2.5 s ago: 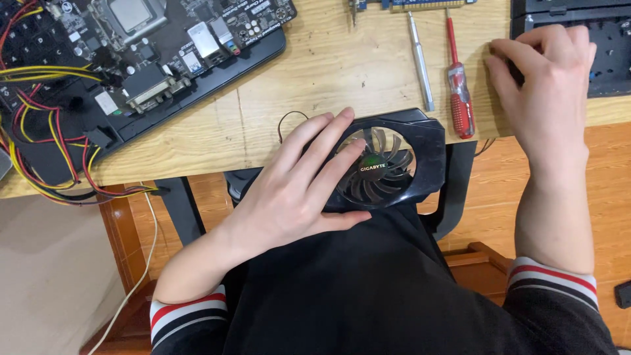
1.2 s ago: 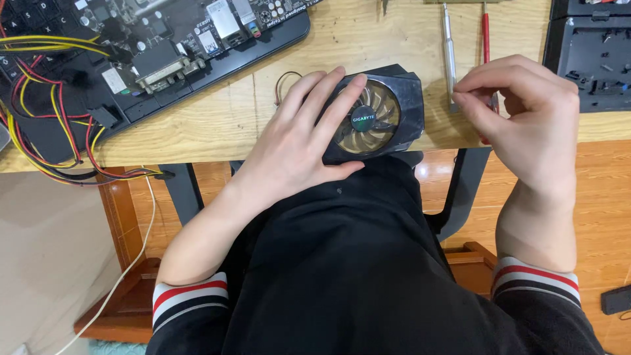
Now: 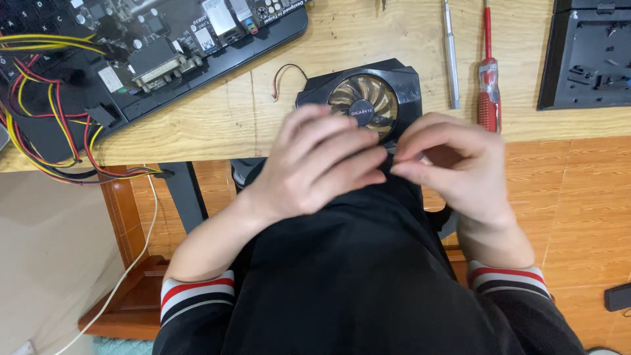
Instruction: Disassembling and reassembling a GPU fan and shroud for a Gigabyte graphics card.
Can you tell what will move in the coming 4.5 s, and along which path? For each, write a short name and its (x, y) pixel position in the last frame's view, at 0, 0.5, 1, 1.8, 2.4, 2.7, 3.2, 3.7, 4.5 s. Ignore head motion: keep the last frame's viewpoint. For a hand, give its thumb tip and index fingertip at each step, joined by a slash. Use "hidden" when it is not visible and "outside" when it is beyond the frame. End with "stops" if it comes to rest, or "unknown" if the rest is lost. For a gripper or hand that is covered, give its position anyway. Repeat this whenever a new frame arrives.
red-handled screwdriver: (488, 81) (488, 81) (488, 81) (534, 159) (517, 163) (517, 164) (513, 157) (513, 164) (507, 153)
tiny screw: hidden hidden (381, 165) (374, 148) (373, 162) (374, 163) (376, 165) (374, 162) (376, 147)
left hand: (382, 183)/(381, 151) (389, 175)/(384, 162) (372, 172)/(368, 161) (370, 155)/(367, 140) (366, 172)/(360, 140) (366, 174)/(360, 145) (370, 173)/(363, 152) (372, 171)/(367, 147) (377, 172)/(371, 127)
right hand: (394, 165)/(402, 155) (394, 170)/(391, 164) (468, 106)/(507, 72) (606, 173)/(574, 138) (591, 175)/(548, 144) (595, 182)/(548, 150) (588, 165)/(532, 143) (539, 166)/(531, 144) (528, 159)/(519, 141)

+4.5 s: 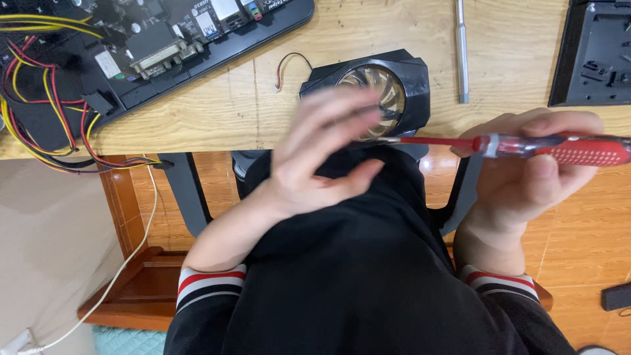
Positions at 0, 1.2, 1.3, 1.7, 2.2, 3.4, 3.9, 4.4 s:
black Gigabyte fan shroud: (369, 102) (366, 103) (367, 104) (366, 104) (368, 104) (396, 87) outside (338, 7)
red-handled screwdriver: (518, 147) (455, 106) (453, 107) (432, 115) (427, 120) hidden hidden hidden
tiny screw: (380, 139) (368, 87) (368, 87) (364, 86) (365, 88) hidden hidden hidden
left hand: (379, 165)/(374, 118) (365, 165)/(346, 78) (363, 163)/(345, 79) (361, 162)/(345, 81) (360, 160)/(348, 79) (382, 148)/(382, 45) (340, 83)/outside (309, 91)/outside
right hand: (539, 153)/(531, 134) (450, 114)/(489, 82) (447, 116)/(487, 82) (424, 118)/(455, 89) (417, 122)/(446, 96) unknown

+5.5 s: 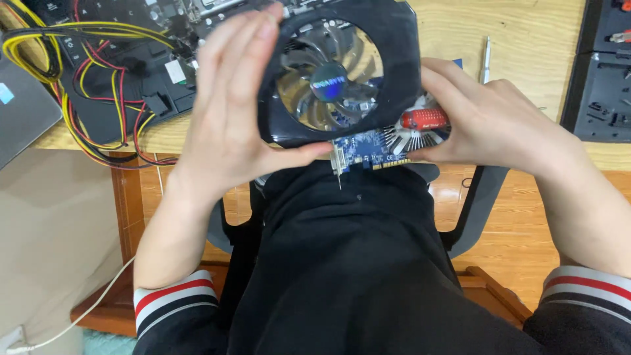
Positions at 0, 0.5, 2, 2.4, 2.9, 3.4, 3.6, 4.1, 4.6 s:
black Gigabyte fan shroud: (330, 81) (381, 111) (420, 122) (424, 123) (465, 113) (462, 158) (447, 172) (443, 165) (441, 144)
red-handled screwdriver: (432, 119) (476, 115) (504, 121) (556, 138) (581, 102) (543, 56) (495, 75) (421, 63) (412, 32)
blue graphics card with heatsink: (394, 133) (398, 116) (414, 113) (425, 114) (425, 104) (403, 111) (408, 108) (381, 104) (408, 124)
left hand: (320, 150)/(267, 31) (369, 171)/(356, 64) (406, 189)/(418, 90) (405, 185)/(406, 91) (419, 202)/(440, 82) (396, 179)/(413, 75) (388, 209)/(433, 103) (387, 200)/(421, 91) (391, 188)/(394, 73)
right hand: (421, 163)/(416, 69) (455, 163)/(468, 57) (472, 161)/(488, 56) (501, 155)/(555, 52) (539, 94)/(523, 112) (497, 93)/(482, 87) (461, 117)/(444, 103) (419, 123)/(396, 92) (401, 87)/(377, 70)

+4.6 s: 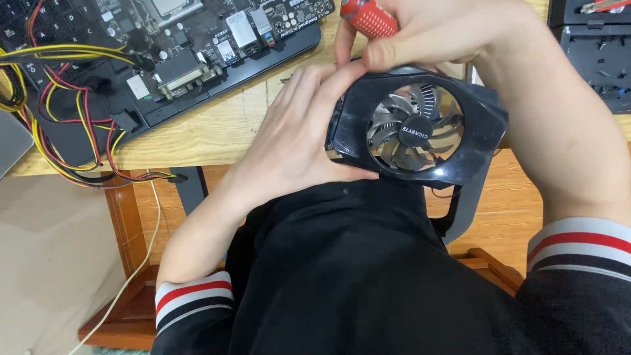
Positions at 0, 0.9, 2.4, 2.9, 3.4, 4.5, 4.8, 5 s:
black Gigabyte fan shroud: (415, 131) (401, 100) (398, 111) (403, 112) (410, 66) (390, 68) (390, 72) (389, 76)
red-handled screwdriver: (375, 20) (472, 102) (477, 113) (489, 113) (517, 63) (470, 171) (402, 179) (383, 175)
blue graphics card with heatsink: (380, 113) (387, 92) (385, 101) (389, 99) (394, 81) (384, 89) (381, 90) (379, 91)
left hand: (371, 180)/(358, 62) (379, 154)/(329, 58) (364, 170)/(336, 78) (370, 175)/(345, 78) (364, 145)/(340, 40) (364, 135)/(347, 37) (363, 139)/(351, 40) (364, 142)/(351, 43)
right hand: (367, 76)/(347, 62) (448, 156)/(462, 28) (445, 152)/(450, 54) (454, 156)/(464, 49) (470, 134)/(486, 52) (440, 151)/(442, 135) (376, 167)/(370, 152) (359, 166)/(357, 156)

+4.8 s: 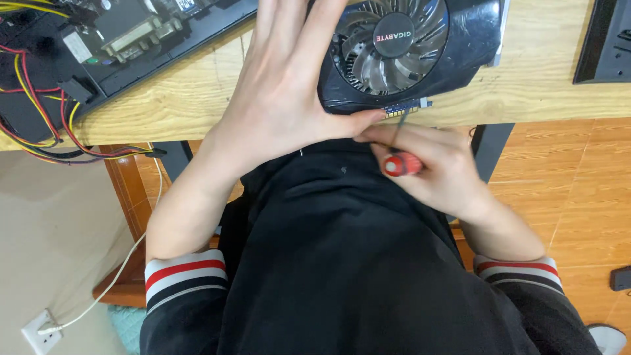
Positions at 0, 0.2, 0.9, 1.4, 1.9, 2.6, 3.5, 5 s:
black Gigabyte fan shroud: (393, 35) (392, 41) (398, 45) (383, 37) (385, 73) (395, 81) (396, 85) (395, 78)
red-handled screwdriver: (404, 165) (383, 159) (359, 158) (392, 175) (535, 186) (537, 162) (524, 162) (493, 104)
blue graphics card with heatsink: (383, 59) (380, 61) (383, 63) (374, 61) (372, 73) (377, 71) (379, 74) (379, 77)
left hand: (360, 119)/outside (361, 122)/outside (358, 126)/outside (346, 122)/(326, 1) (358, 147)/(361, 46) (368, 157)/(386, 89) (370, 152)/(381, 80) (372, 140)/(382, 60)
right hand: (375, 150)/(368, 134) (356, 149)/(354, 138) (353, 149)/(361, 147) (370, 149)/(372, 136) (489, 190)/(491, 159) (554, 174)/(557, 145) (516, 195)/(525, 148) (453, 126)/(473, 76)

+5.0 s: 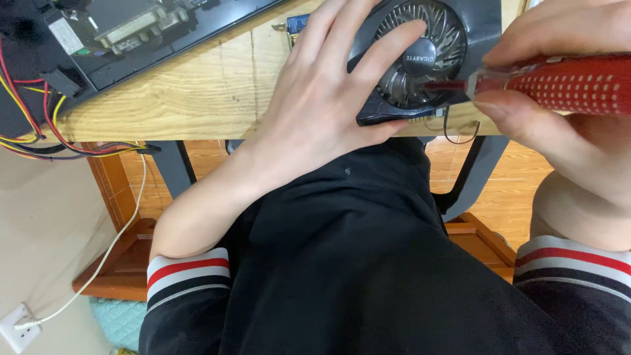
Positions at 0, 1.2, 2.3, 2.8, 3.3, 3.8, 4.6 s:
black Gigabyte fan shroud: (419, 57) (412, 54) (414, 54) (415, 55) (414, 55) (414, 54) (399, 56)
red-handled screwdriver: (523, 84) (513, 67) (523, 71) (523, 71) (532, 69) (532, 74) (528, 128)
blue graphics card with heatsink: (402, 57) (399, 58) (400, 58) (400, 59) (399, 59) (400, 58) (385, 48)
left hand: (389, 125)/(410, 36) (388, 118)/(403, 35) (389, 120)/(403, 37) (390, 121)/(409, 37) (390, 121)/(410, 37) (386, 123)/(411, 50) (383, 135)/(396, 27)
right hand: (477, 109)/(503, 55) (478, 89)/(503, 64) (493, 91)/(515, 67) (490, 90)/(512, 70) (510, 74)/(512, 52) (502, 89)/(515, 60) (540, 169)/(531, 125)

